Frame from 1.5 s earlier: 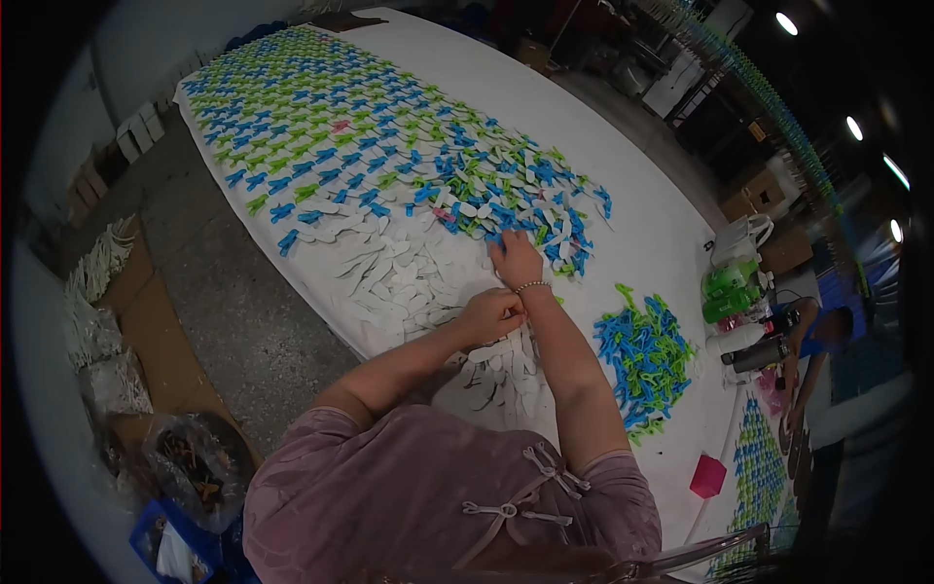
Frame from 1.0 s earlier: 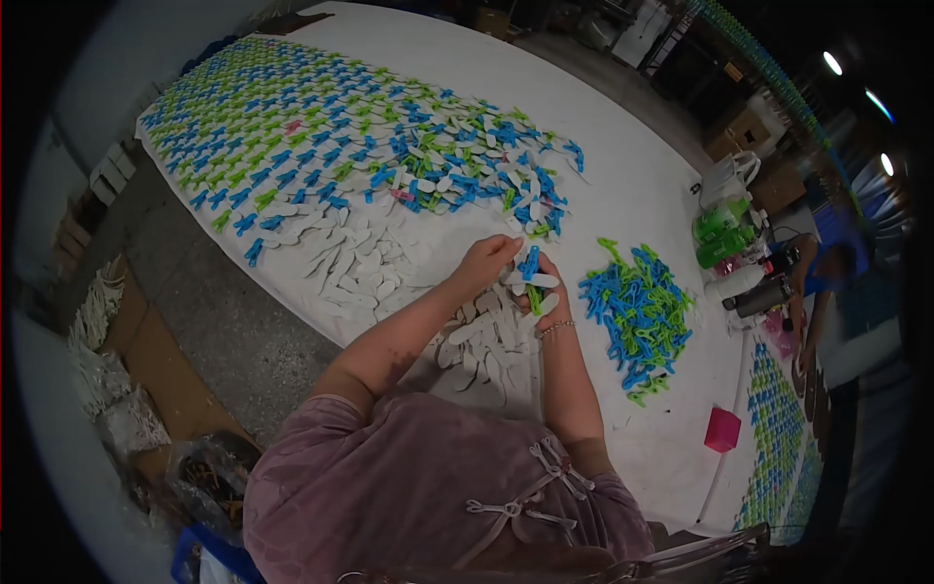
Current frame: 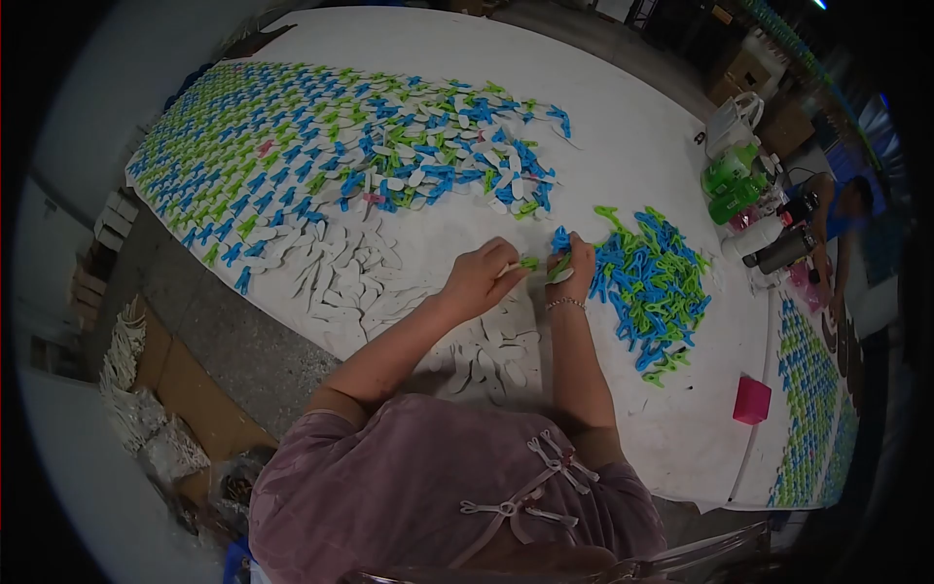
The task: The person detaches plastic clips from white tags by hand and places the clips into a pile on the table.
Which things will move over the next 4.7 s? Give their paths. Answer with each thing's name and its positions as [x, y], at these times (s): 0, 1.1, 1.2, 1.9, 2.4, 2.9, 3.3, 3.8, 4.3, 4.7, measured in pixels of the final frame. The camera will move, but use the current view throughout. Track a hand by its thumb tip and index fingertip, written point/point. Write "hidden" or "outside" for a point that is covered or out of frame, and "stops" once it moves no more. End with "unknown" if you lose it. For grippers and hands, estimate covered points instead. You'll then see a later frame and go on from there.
green plastic clip: hidden [533, 195] [540, 200] [532, 224] hidden hidden hidden hidden hidden hidden
blue plastic clip: hidden hidden hidden [482, 192] [482, 192] [486, 197] [495, 200] [489, 204] [482, 209] [448, 228]
green plastic clip: hidden hidden hidden hidden hidden hidden [475, 181] [475, 181] [492, 194] [496, 207]
left hand: [522, 267]/[509, 257] [507, 253]/[500, 256] [505, 247]/[501, 250] [490, 227]/[485, 228] [503, 244]/[498, 236] [481, 214]/[476, 198] [491, 224]/[484, 223] [488, 212]/[486, 225] [469, 193]/[478, 199] [475, 199]/[478, 216]
right hand: [572, 232]/[575, 250] [524, 203]/[534, 191] [534, 199]/[542, 195] [545, 228]/[542, 222] [619, 217]/[632, 207] [502, 213]/[513, 175] [508, 207]/[512, 193] [499, 213]/[505, 177] [517, 214]/[517, 200] [483, 236]/[479, 226]

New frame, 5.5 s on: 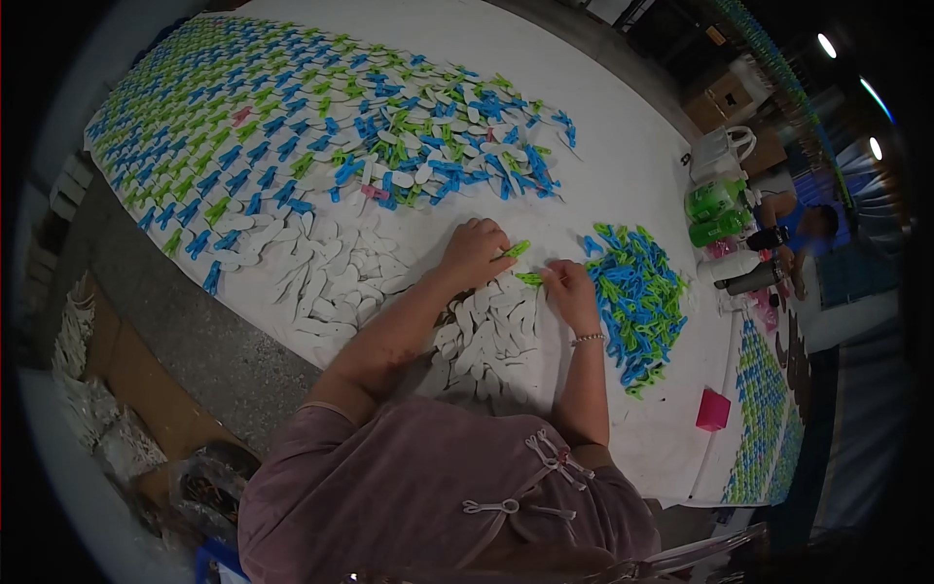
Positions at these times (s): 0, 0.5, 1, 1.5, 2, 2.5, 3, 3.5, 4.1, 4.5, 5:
green plastic clip: [517, 250] [528, 241] [542, 261] [634, 258] hidden hidden hidden hidden hidden hidden hidden
bunch of blue clips: hidden hidden hidden hidden [536, 163] [564, 185] [522, 235] [526, 250] [526, 255] [518, 268] [538, 241]
pink plastic clip: hidden hidden hidden hidden hidden [547, 208] [508, 274] hidden hidden hidden hidden
left hand: [510, 252]/[500, 245] [528, 259]/[511, 249] [531, 273]/[520, 265] [527, 288]/[522, 282] [529, 284]/[525, 277] [525, 248]/[522, 248] [495, 209]/[505, 215] [515, 241]/[520, 235] [511, 227]/[511, 237] [516, 243]/[515, 255] [505, 217]/[503, 228]
right hand: [555, 266]/[559, 263] [529, 264]/[529, 260] [571, 245]/[556, 245] [662, 249]/[648, 256] [530, 199]/[533, 156] [556, 195]/[557, 188] [535, 239]/[523, 234] [524, 235]/[516, 233] [528, 239]/[531, 235] [510, 254]/[509, 249] [535, 230]/[543, 224]

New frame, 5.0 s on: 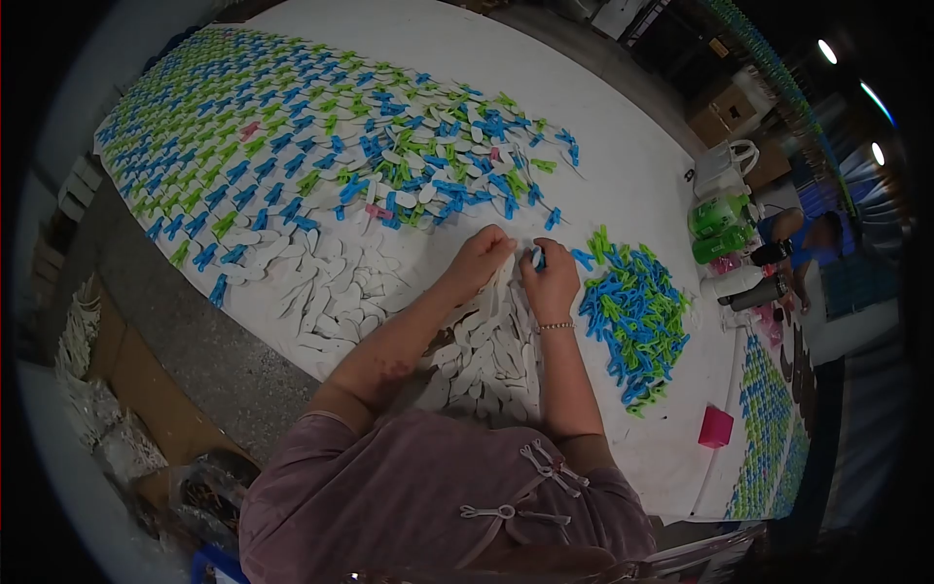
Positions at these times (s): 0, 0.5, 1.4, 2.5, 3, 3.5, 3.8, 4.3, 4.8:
bunch of blue clips: [539, 261] [525, 259] [633, 256] hidden hidden hidden hidden hidden hidden
pink plastic clip: hidden hidden [543, 281] [528, 315] [613, 226] stops
bunch of blue clips: hidden hidden hidden hidden [553, 218] [534, 200] [516, 218] [524, 216] [512, 256]
left hand: [506, 238]/[504, 248] [500, 234]/[498, 228] [529, 278]/[526, 289] [520, 311]/[510, 305] [522, 315]/[513, 305] [524, 309]/[514, 299] [522, 290]/[514, 284] [521, 272]/[513, 271] [496, 226]/[498, 225]
right hand: [535, 251]/[543, 245] [520, 263]/[528, 249] [624, 243]/[620, 243] [534, 297]/[539, 308] [551, 228]/[556, 203] [538, 205]/[538, 195] [521, 222]/[519, 207] [532, 214]/[523, 196] [537, 243]/[524, 237]

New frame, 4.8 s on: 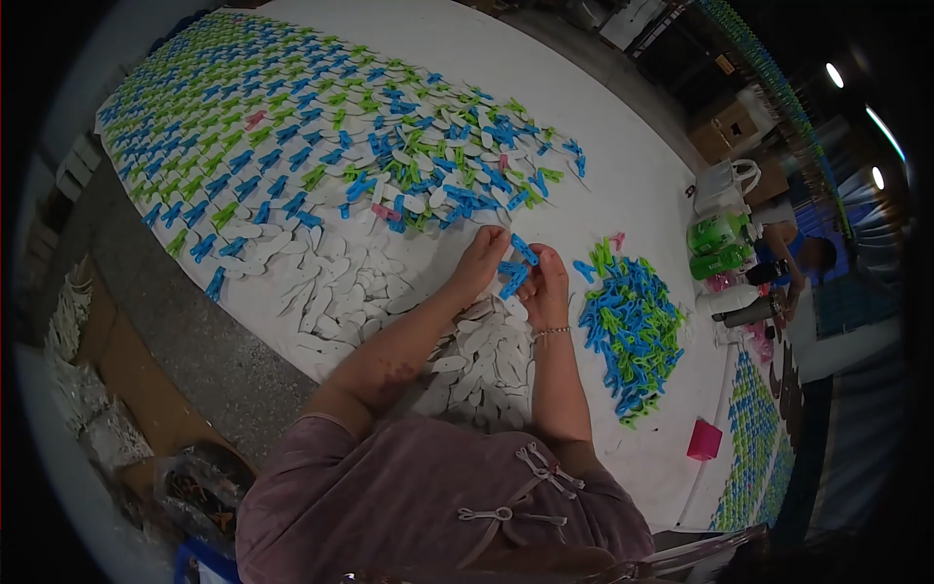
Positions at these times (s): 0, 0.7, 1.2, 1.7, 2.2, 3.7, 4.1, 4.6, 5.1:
bunch of blue clips: [518, 266] [557, 266] hidden hidden hidden hidden hidden hidden hidden
blue plastic clip: hidden [518, 199] [518, 199] [514, 220] hidden hidden hidden hidden hidden
bunch of blue clips: hidden hidden hidden hidden hidden [539, 246] [577, 238] [557, 239] [522, 228]
left hand: [504, 234]/[505, 234] [485, 227]/[489, 233] [524, 269]/[524, 274] [501, 237]/[495, 230] [532, 273]/[524, 291] [522, 255]/[515, 262] [534, 277]/[525, 281] [535, 299]/[529, 296] [525, 306]/[531, 293]
right hand: [545, 254]/[531, 247] [571, 249]/[556, 257] [573, 236]/[584, 220] [523, 212]/[525, 212] [596, 230]/[608, 220] [547, 237]/[536, 232] [591, 230]/[579, 220] [564, 223]/[569, 227] [402, 226]/[373, 210]

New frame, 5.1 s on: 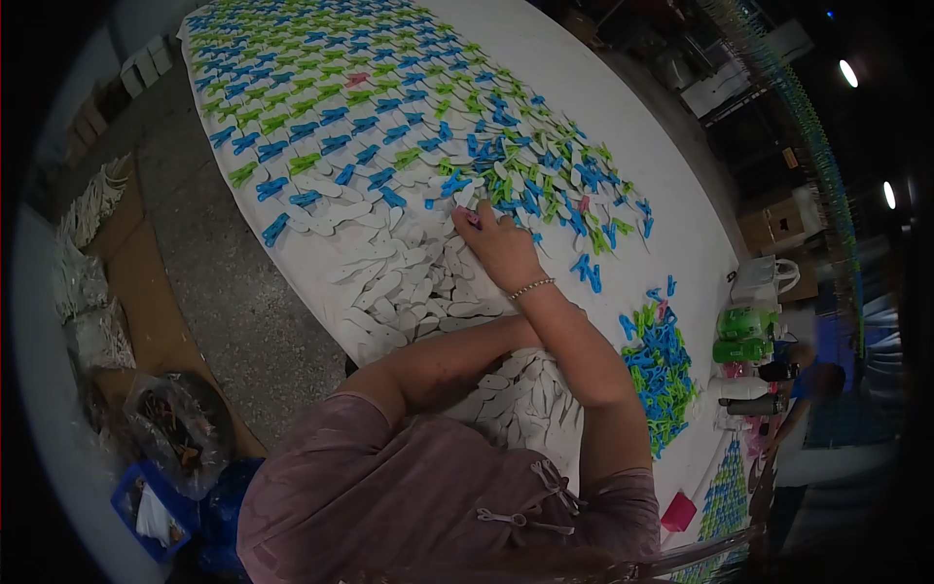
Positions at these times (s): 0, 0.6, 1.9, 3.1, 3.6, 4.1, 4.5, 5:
bunch of blue clips: [588, 272] [588, 272] [588, 272] [594, 267] [578, 278] [576, 282] [594, 280] [595, 291]
blue plastic clip: [476, 222] [588, 247] hidden hidden hidden hidden hidden hidden
white oblong tag: hidden hidden hidden [608, 289] [577, 319] [572, 319] [568, 305] hidden
left hand: [573, 345]/[580, 335] [563, 266]/[575, 269] [586, 339]/[574, 337] [574, 287]/[576, 290] [575, 267]/[571, 279] [579, 268]/[575, 281] [564, 262]/[560, 270] [582, 276]/[574, 286]
right hand: [486, 236]/[465, 211] [598, 251]/[595, 236] [635, 300]/[646, 290] [611, 265]/[614, 254] [591, 283]/[595, 279] [596, 276]/[599, 277] [618, 281]/[614, 281] [593, 295]/[595, 309]

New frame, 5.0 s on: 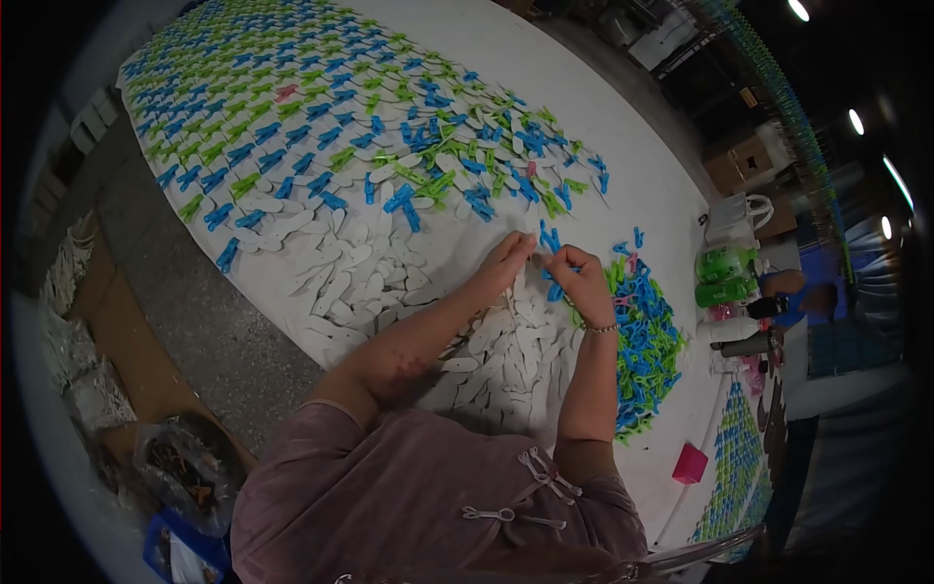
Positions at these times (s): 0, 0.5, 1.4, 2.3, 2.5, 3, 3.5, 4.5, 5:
bunch of blue clips: [552, 255] [527, 252] [542, 233] hidden hidden hidden hidden hidden hidden
blue plastic clip: [479, 203] [479, 203] [479, 203] [476, 204] [509, 223] [522, 241] [518, 267] hidden hidden
blue plastic clip: hidden hidden hidden hidden hidden hidden hidden [520, 192] [540, 248]
left hand: [534, 242]/[528, 254] [517, 227]/[516, 234] [546, 303]/[534, 304] [536, 297]/[534, 292] [531, 261]/[526, 263] [487, 215]/[483, 209] [512, 228]/[515, 245] [535, 259]/[535, 257] [518, 226]/[521, 227]
right hand: [547, 260]/[553, 273] [516, 268]/[522, 267] [537, 244]/[550, 219] [472, 222]/[481, 194] [513, 232]/[520, 219] [522, 246]/[534, 239] [508, 278]/[517, 266] [526, 193]/[520, 181] [553, 248]/[543, 242]

